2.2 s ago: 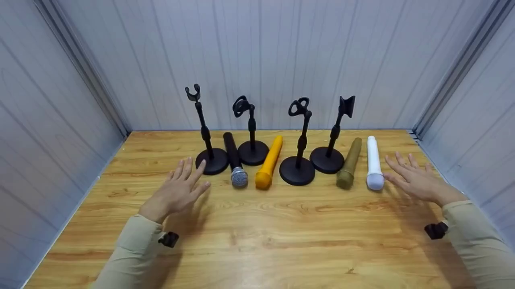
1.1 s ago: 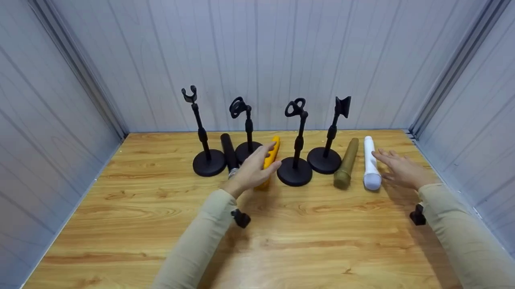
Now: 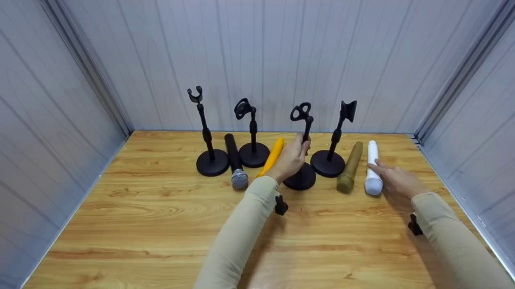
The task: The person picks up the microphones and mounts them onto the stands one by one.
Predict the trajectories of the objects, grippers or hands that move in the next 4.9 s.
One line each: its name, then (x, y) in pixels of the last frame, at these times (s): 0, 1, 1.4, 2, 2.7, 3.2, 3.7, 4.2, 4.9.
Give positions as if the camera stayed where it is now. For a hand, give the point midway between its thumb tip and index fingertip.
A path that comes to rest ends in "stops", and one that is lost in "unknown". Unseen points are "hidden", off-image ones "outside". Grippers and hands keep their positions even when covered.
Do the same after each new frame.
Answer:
white microphone: (373, 169) (367, 168) (367, 169) (367, 169) (368, 170) (369, 148) (336, 130) (300, 135) (298, 142)
black microphone stand with double-loop clip: (304, 148) (303, 151) (304, 152) (304, 152) (304, 155) (292, 174) (292, 187) stops
left hand: (307, 141) (308, 145) (308, 144) (308, 145) (308, 148) (298, 168) (298, 183) stops
right hand: (370, 169) (362, 172) (361, 172) (361, 172) (364, 170) (364, 148) (324, 131) (289, 135) (283, 150)

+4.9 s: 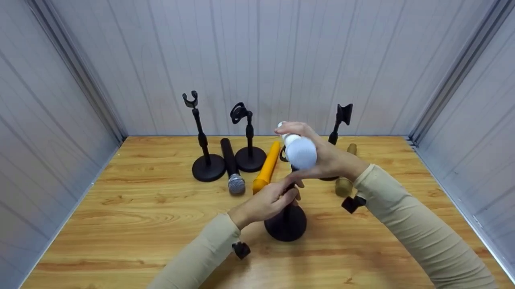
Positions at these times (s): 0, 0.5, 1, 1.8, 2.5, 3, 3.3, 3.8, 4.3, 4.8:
white microphone: (296, 146) (296, 137) (298, 135) (302, 153) (301, 151) (302, 148) (302, 147) (303, 147) (304, 150) (299, 150)
right hand: (281, 155) (277, 152) (278, 153) (282, 153) (283, 151) (282, 150) (282, 150) (281, 151) (288, 153) (315, 167)

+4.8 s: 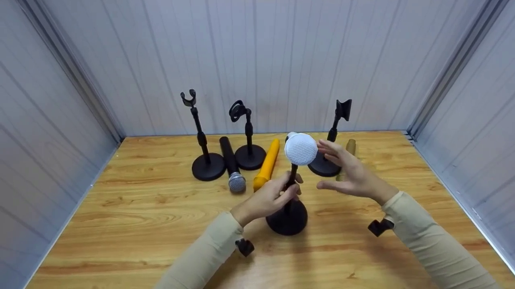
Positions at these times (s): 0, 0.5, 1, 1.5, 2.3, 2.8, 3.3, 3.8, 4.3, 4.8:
white microphone: (299, 147) (299, 147) (300, 146) (299, 145) (301, 145) (300, 145) (301, 146) (293, 149) (289, 151) (289, 151)
right hand: (315, 163) (290, 202) (285, 215) (286, 216) (286, 216) (286, 215) (287, 214) (288, 220) stops

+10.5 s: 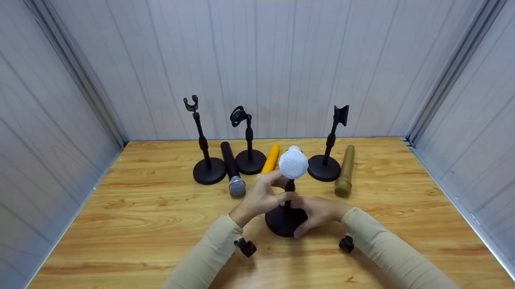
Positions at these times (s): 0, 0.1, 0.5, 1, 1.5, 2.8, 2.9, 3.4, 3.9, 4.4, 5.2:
white microphone: (293, 161) (293, 162) (292, 162) (292, 161) (292, 161) (294, 160) (293, 160) (298, 154) (302, 135) (299, 121) (297, 110)
black microphone stand with double-loop clip: (289, 193) (289, 193) (289, 192) (289, 193) (289, 192) (290, 194) (289, 194) (293, 187) (297, 168) (296, 156) (294, 146)
left hand: (293, 186) (293, 187) (294, 186) (294, 186) (293, 186) (277, 221) (277, 220) (281, 214) (284, 195) (284, 183) (283, 174)
right hand: (285, 219) (285, 219) (285, 218) (285, 219) (285, 220) (291, 215) (291, 215) (296, 209) (300, 193) (298, 182) (296, 170)

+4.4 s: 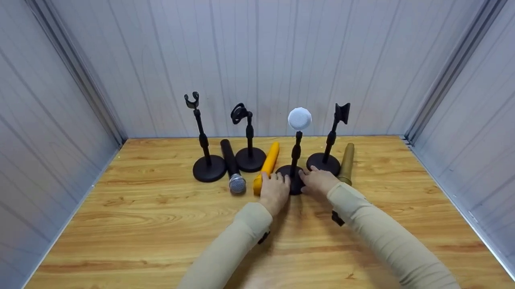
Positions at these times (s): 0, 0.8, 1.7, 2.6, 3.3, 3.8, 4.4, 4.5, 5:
white microphone: (299, 119) (298, 107) stops
black microphone stand with double-loop clip: (296, 153) (294, 143) stops
olive-gold microphone: (347, 165) (347, 165) (347, 165) (347, 165) (347, 165) (346, 169) (344, 176) (345, 177) (352, 174)
left hand: (284, 181) (283, 172) (284, 173) (293, 182) (314, 194) (322, 191) (322, 192) (323, 192) (331, 183)
right hand: (298, 179) (296, 167) (297, 167) (337, 166) (348, 161) (342, 165) (341, 170) (341, 171) (346, 169)

